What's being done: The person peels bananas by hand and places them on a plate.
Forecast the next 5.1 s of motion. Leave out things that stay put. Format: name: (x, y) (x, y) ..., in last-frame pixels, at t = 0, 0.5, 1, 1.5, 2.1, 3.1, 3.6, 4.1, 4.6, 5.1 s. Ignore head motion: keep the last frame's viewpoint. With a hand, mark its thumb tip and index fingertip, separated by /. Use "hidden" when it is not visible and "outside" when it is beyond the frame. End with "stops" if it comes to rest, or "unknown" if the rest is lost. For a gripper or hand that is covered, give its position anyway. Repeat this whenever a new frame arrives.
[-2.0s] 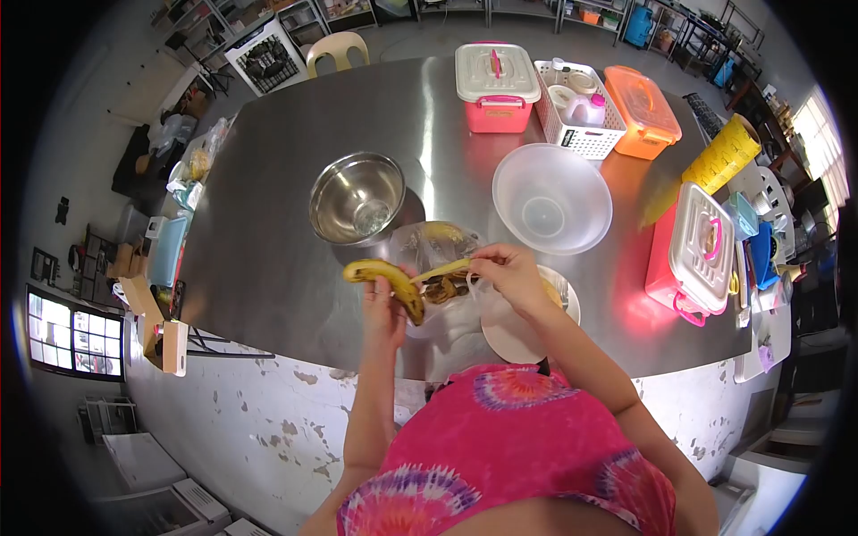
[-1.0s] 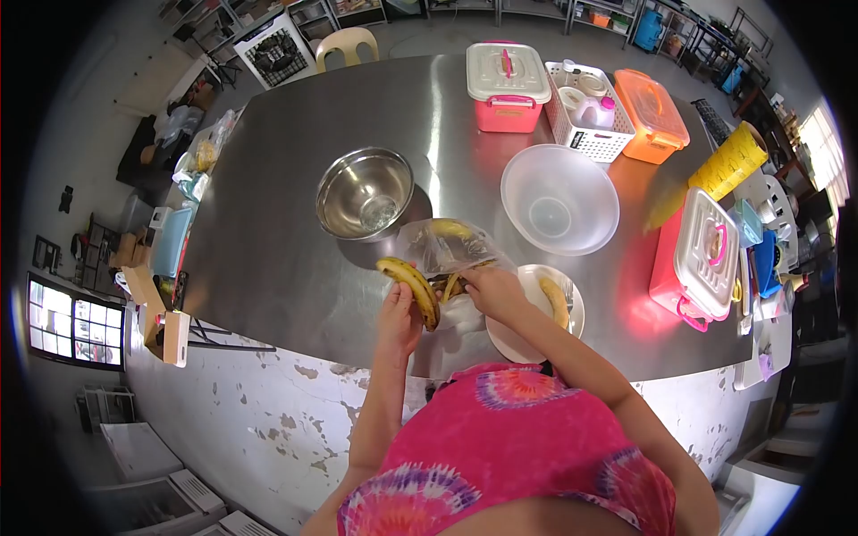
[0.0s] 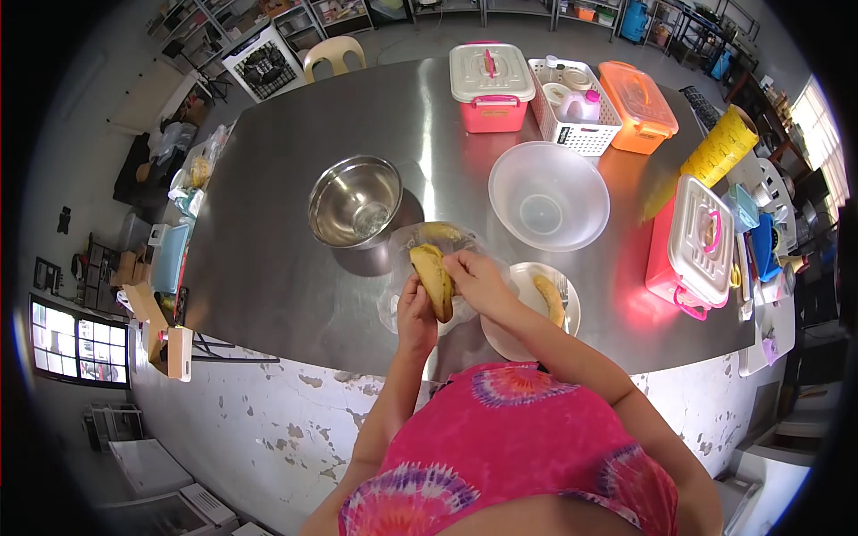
curved yellow banana: (432, 279) (418, 281) (413, 275) (412, 275) (410, 273) (411, 274) (398, 277) (400, 278) (408, 281) (408, 287)
yellow banana peel: hidden hidden hidden hidden hidden (433, 272) (416, 272) stops
left hand: (421, 284)/(428, 267) (404, 289)/(422, 265) (408, 264)/(411, 261) (396, 263)/(397, 259) (394, 266)/(397, 257) (418, 278)/(417, 255) (403, 280)/(405, 263) (405, 280)/(409, 265) (404, 287)/(420, 267) (408, 284)/(424, 267)
right hand: (446, 260)/(442, 267) (447, 265)/(445, 272) (435, 290)/(441, 279) (439, 291)/(438, 282) (434, 281)/(437, 283) (445, 266)/(441, 277) (455, 274)/(448, 283) (449, 283)/(443, 279) (453, 277)/(448, 270) (451, 279)/(446, 270)

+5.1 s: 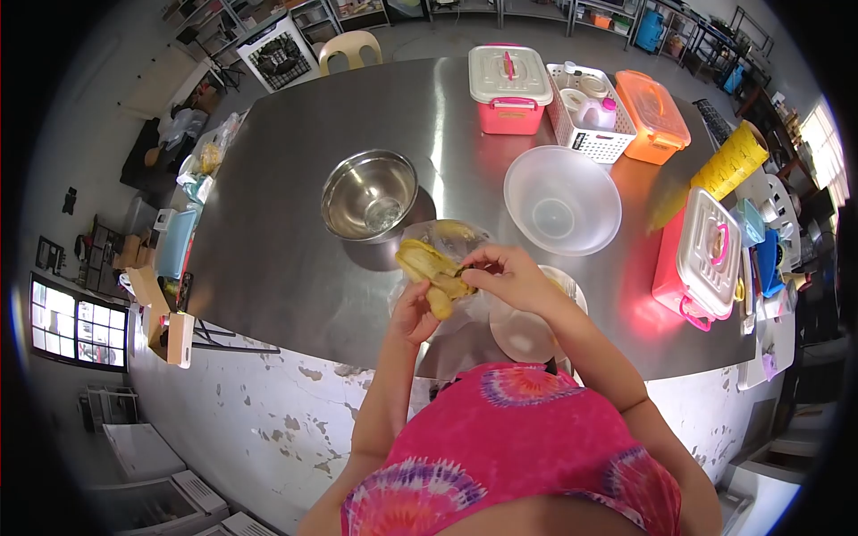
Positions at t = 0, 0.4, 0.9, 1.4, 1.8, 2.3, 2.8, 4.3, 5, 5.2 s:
curved yellow banana: (422, 283) (426, 307) (401, 307) (405, 309) (458, 301) (469, 277) (460, 277) (448, 272) stops
metal fork: (576, 300) (576, 300) (576, 300) (576, 300) (576, 300) (586, 315) (499, 281) stops
yellow banana peel: (437, 268) (462, 266) (445, 283) (477, 292) stops
left hand: (422, 280)/(438, 264) (434, 307)/(438, 285) (413, 300)/(404, 281) (417, 298)/(405, 279) (444, 290)/(461, 283) (457, 278)/(470, 264) (447, 273)/(463, 262) (432, 262)/(451, 255) (430, 261)/(445, 251) (429, 259)/(446, 250)
right hand: (467, 276)/(462, 267) (492, 244)/(487, 241) (467, 284)/(465, 274) (516, 302)/(509, 281) (579, 339)/(589, 319) (589, 345)/(593, 321) (537, 296)/(527, 285) (526, 292)/(515, 282) (533, 295)/(521, 285) (535, 291)/(522, 282)

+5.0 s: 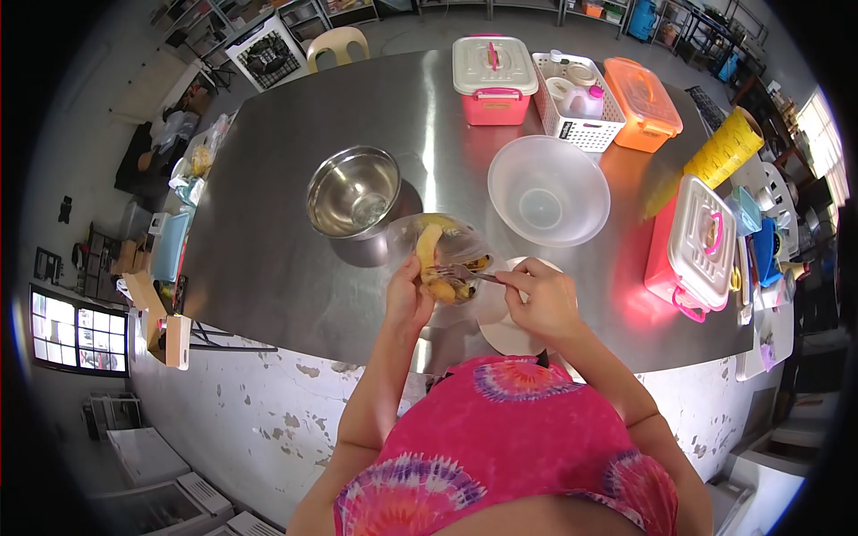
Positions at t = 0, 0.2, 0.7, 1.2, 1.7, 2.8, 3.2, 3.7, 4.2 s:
curved yellow banana: (428, 264) (427, 264) (426, 264) (409, 263) (410, 264) (420, 278) (415, 276) (526, 299) (534, 308)
metal fork: (473, 275) (474, 272) (470, 276) (457, 279) (456, 278) (480, 296) (489, 288) (589, 283) (585, 312)
left hand: (412, 256)/(427, 246) (411, 255)/(428, 244) (413, 255)/(428, 245) (395, 257)/(411, 248) (395, 258)/(412, 248) (404, 272)/(420, 259) (398, 272)/(415, 260) (506, 287)/(517, 279) (470, 297)/(477, 287)
right hand: (514, 289)/(501, 279) (516, 285)/(503, 276) (516, 294)/(497, 281) (500, 298)/(486, 288) (498, 299)/(488, 288) (505, 309)/(501, 302) (514, 301)/(510, 294) (603, 311)/(605, 305) (590, 336)/(592, 323)

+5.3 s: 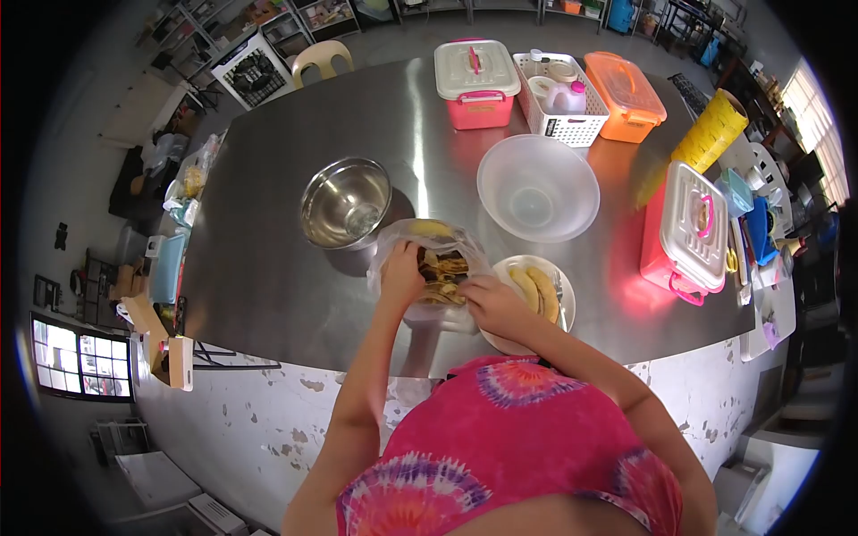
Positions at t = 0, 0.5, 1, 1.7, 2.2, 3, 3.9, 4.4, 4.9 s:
brown-spotted yellow banana: (432, 229) (432, 229) (419, 236) (339, 266) (390, 277) (423, 258) (363, 237) (365, 242) (385, 254)
left hand: (415, 268)/(421, 247) (428, 244)/(429, 219) (416, 249)/(414, 228) (312, 278)/(304, 253) (357, 264)/(371, 246) (407, 241)/(411, 228) (328, 251)/(322, 230) (332, 256)/(329, 233) (353, 238)/(376, 226)
right hand: (473, 302)/(463, 291) (456, 247)/(457, 225) (447, 250)/(443, 232) (449, 259)/(456, 247) (414, 253)/(411, 241) (426, 221)/(425, 218) (419, 259)/(422, 229) (426, 251)/(428, 226) (424, 261)/(413, 239)

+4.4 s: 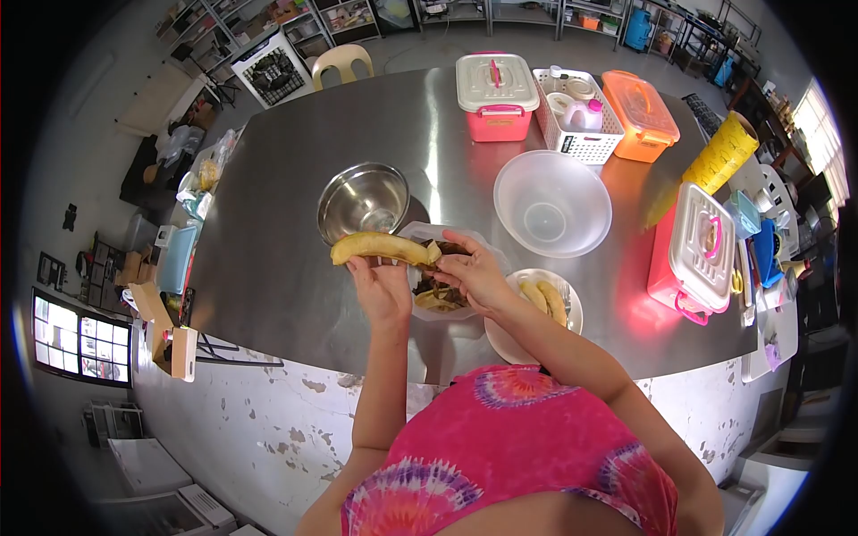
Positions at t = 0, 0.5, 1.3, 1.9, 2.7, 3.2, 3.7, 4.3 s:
brown-spotted yellow banana: (383, 247) (403, 259) (396, 295) (417, 289) (421, 275) (390, 282) (418, 290) (435, 282)
brown-spotted banana peel: (438, 255) (436, 269) (459, 197) (447, 284) (447, 284) (447, 284) hidden hidden
left hand: (351, 258)/(349, 235) (371, 242)/(394, 232) (391, 274)/(405, 262) (398, 275)/(402, 262) (404, 267)/(411, 252) (367, 262)/(381, 247) (396, 264)/(418, 258) (425, 261)/(437, 252)
right hand: (442, 259)/(445, 235) (441, 269)/(431, 247) (481, 193)/(466, 181) (438, 272)/(437, 268) (449, 233)/(445, 241) (463, 215)/(455, 222) (435, 267)/(434, 259) (437, 256)/(444, 253)

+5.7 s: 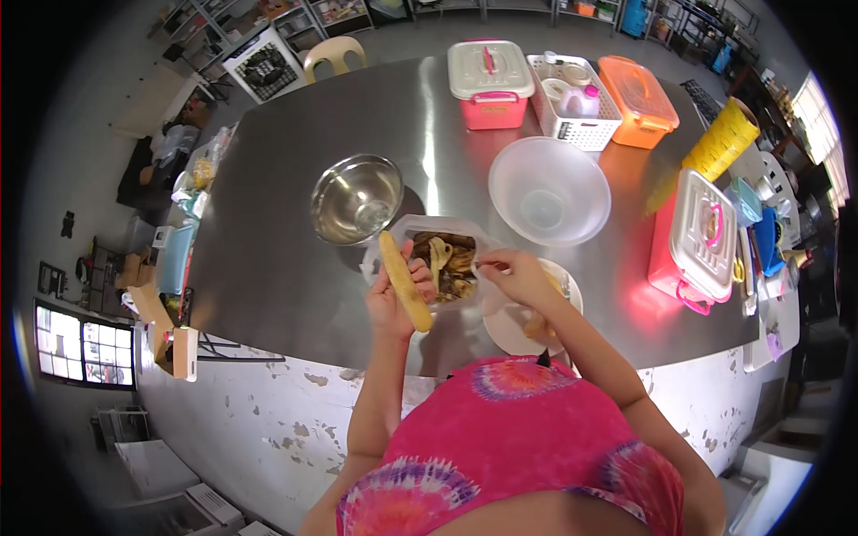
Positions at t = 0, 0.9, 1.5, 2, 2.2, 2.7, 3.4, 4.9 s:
brown-spotted yellow banana: (404, 281) (462, 283) (437, 270) (441, 272) (443, 272) (440, 268) (420, 254) (379, 236)
metal fork: hidden (584, 290) (468, 282) (473, 283) (474, 283) (473, 274) (470, 271) (491, 264)
left hand: (384, 261)/(406, 242) (441, 260)/(469, 271) (414, 248)/(443, 251) (418, 247)/(447, 250) (422, 247)/(448, 251) (415, 245)/(443, 247) (399, 241)/(423, 237) (358, 229)/(376, 221)
right hand: (487, 272)/(485, 263) (596, 321)/(592, 304) (507, 292)/(501, 284) (510, 285)/(502, 281) (512, 285)/(505, 281) (511, 282)/(504, 278) (511, 278)/(503, 272) (511, 279)/(509, 271)

